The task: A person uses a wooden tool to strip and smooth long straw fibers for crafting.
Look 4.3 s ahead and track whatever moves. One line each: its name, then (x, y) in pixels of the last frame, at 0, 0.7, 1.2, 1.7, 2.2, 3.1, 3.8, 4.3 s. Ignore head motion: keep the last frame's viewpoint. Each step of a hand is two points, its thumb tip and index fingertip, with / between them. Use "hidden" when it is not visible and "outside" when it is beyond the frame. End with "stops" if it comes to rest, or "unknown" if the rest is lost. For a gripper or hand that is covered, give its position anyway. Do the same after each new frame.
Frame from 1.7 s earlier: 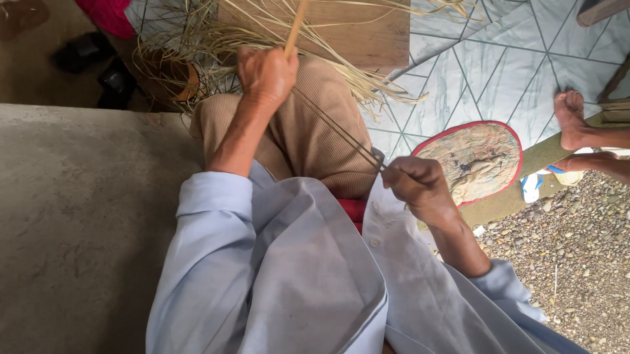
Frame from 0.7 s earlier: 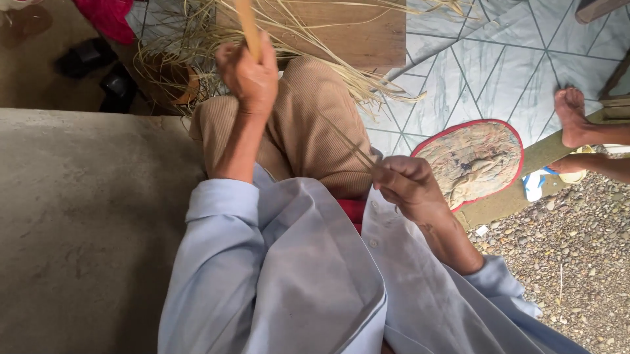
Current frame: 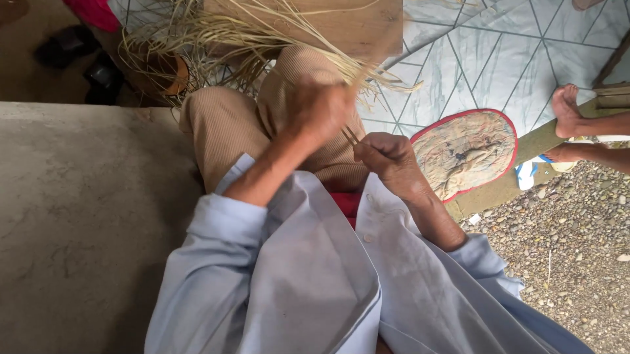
flat wooden bamboo tool: (356, 84) (365, 81) (304, 41) (328, 119) (244, 34) (248, 34) (82, 37) (194, 56)
long straw fiber strands: (349, 136) (349, 130) (329, 120) (367, 137) (323, 117) hidden (261, 55) (305, 95)
left hand: (355, 99)/(342, 107) (362, 99)/(339, 110) (305, 53)/(294, 66) (359, 116)/(358, 119) (268, 33)/(274, 58) (276, 48)/(268, 70) (110, 9)/(127, 11) (248, 59)/(247, 65)
right hand: (355, 148)/(359, 166) (336, 126)/(339, 138) (361, 151)/(361, 173) (368, 136)/(371, 144) (352, 151)/(360, 167) (406, 155)/(402, 163) (390, 137)/(386, 144) (358, 127)/(356, 135)

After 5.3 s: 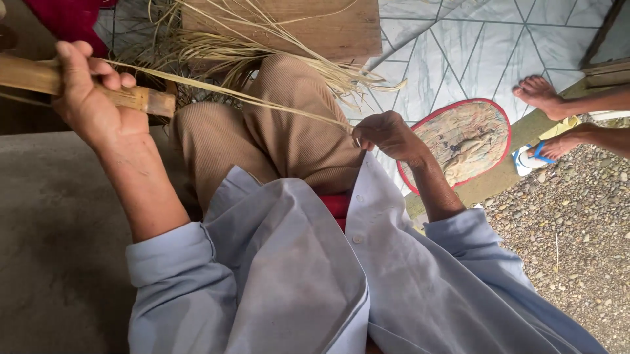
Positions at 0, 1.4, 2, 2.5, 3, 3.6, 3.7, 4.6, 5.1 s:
flat wooden bamboo tool: (57, 79) (214, 7) (228, 34) (209, 68) (240, 75) (238, 80) (198, 72) (159, 121) outside
long straw fiber strands: (231, 92) (307, 65) hidden hidden hidden hidden hidden hidden hidden
long straw fiber strip: hidden hidden hidden hidden hidden (268, 97) (268, 117) (250, 102) (129, 69)
left hand: (70, 47)/(92, 48) (226, 18)/(218, 37) (239, 36)/(226, 35) (236, 66)/(246, 71) (273, 75)/(279, 83) (274, 75)/(272, 81) (241, 67)/(244, 70) (225, 127)/(233, 125) outside
right hand: (358, 133)/(355, 143) (376, 86)/(373, 87) (369, 68)/(374, 70) (346, 36)/(344, 33) (328, 47)/(325, 45) (277, 126)/(275, 124) (284, 133)/(282, 133) (277, 45)/(268, 47) (269, 44)/(267, 43)

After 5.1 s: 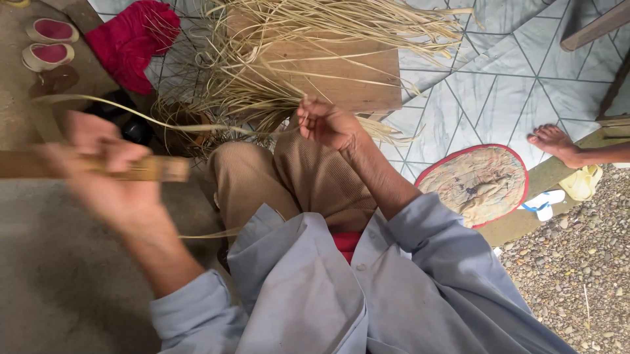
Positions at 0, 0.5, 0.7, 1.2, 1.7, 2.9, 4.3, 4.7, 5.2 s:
flat wooden bamboo tool: (69, 164) (228, 136) (241, 160) (134, 145) (271, 140) (338, 152) (306, 170) (205, 119) (344, 148)
long straw fiber strip: (187, 128) (252, 123) (269, 137) (232, 140) (297, 163) hidden hidden (294, 167) (287, 161)
left hand: (64, 154)/(75, 124) (259, 137)/(260, 134) (264, 155)/(271, 155) (175, 146)/(163, 143) (284, 161)/(274, 148) (337, 174)/(346, 166) (320, 158)/(298, 159) (224, 111)/(229, 125) (352, 160)/(339, 170)
right hand: (301, 104)/(300, 104) (267, 190)/(264, 186) (292, 150)/(287, 142) (334, 145)/(332, 149) (341, 154)/(339, 157) (346, 181)/(352, 189) (340, 190)/(338, 195) (355, 213)/(357, 220) (346, 197)/(351, 211)

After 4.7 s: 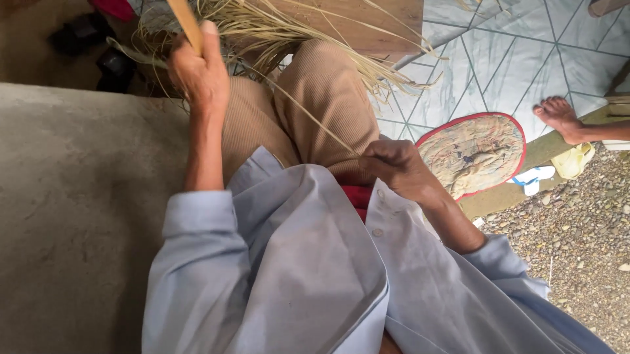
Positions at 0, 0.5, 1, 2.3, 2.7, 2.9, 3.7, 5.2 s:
flat wooden bamboo tool: (193, 34) (352, 88) (266, 49) (330, 114) (257, 39) (369, 102) (343, 71) (255, 28)
long straw fiber strip: (295, 103) (287, 97) (296, 102) (372, 156) (318, 100) hidden hidden (321, 105)
left hand: (216, 25)/(221, 47) (360, 102)/(344, 113) (278, 63)/(276, 87) (346, 102)/(336, 100) (282, 45)/(271, 62) (375, 115)/(357, 117) (348, 81)/(332, 105) (278, 32)/(269, 53)
right hand: (358, 160)/(360, 167) (351, 142)/(355, 157) (455, 123)/(428, 88) (358, 130)/(355, 140) (362, 149)/(363, 157) (358, 139)/(360, 144) (343, 121)/(345, 118) (370, 152)/(373, 159)

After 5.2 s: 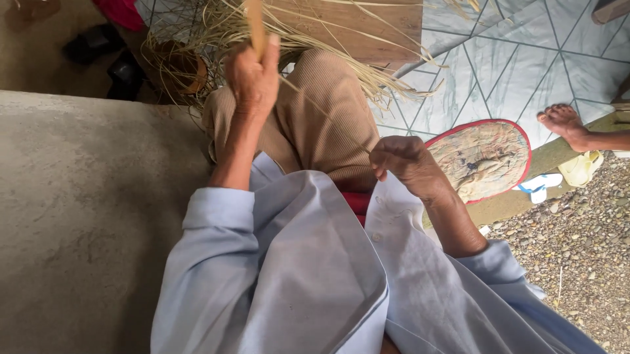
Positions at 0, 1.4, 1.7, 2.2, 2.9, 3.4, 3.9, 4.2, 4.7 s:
flat wooden bamboo tool: (257, 37) (360, 84) (292, 47) (338, 106) (260, 34) (289, 90) (299, 96) (292, 94) (288, 109)
long straw fiber strip: (320, 110) (288, 95) (332, 119) (379, 150) (331, 108) (339, 128) (330, 112) (321, 93) (308, 103)
left hand: (278, 40)/(270, 61) (360, 95)/(341, 109) (299, 55)/(295, 81) (360, 108)/(349, 107) (262, 38)/(257, 51) (331, 96)/(324, 101) (344, 116)/(338, 113) (336, 103)/(328, 110) (339, 110)/(329, 116)
right hand: (369, 157)/(372, 164) (343, 130)/(355, 141) (368, 151)/(371, 161) (369, 135)/(368, 144) (370, 154)/(369, 160) (351, 153)/(351, 157) (349, 122)/(334, 134) (344, 110)/(340, 112) (342, 114)/(338, 113)

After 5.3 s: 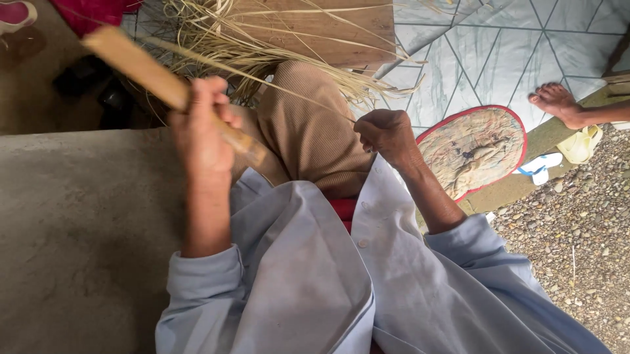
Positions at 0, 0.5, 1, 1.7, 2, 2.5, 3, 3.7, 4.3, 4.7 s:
flat wooden bamboo tool: (175, 93) (344, 110) (276, 76) (325, 89) (309, 78) (208, 59) (289, 109) (290, 118) (203, 117) (267, 133)
long straw fiber strip: (261, 82) (284, 106) (302, 125) (318, 135) (326, 140) (337, 150) (351, 163) (319, 114) (285, 125) (291, 94)
left hand: (218, 85)/(227, 91) (353, 122)/(337, 132) (287, 84)/(278, 107) (332, 101)/(313, 122) (316, 95)/(306, 112) (232, 59)/(245, 93) (309, 103)/(296, 101) (328, 123)/(326, 121) (273, 120)/(248, 124) (294, 121)/(293, 115)
right hand: (357, 125)/(354, 127) (340, 141)/(347, 150) (392, 130)/(389, 123) (315, 152)/(315, 145) (331, 152)/(332, 156) (392, 150)/(389, 155) (340, 153)/(338, 159) (338, 135)/(330, 134) (365, 118)/(359, 122) (333, 128)/(326, 131)

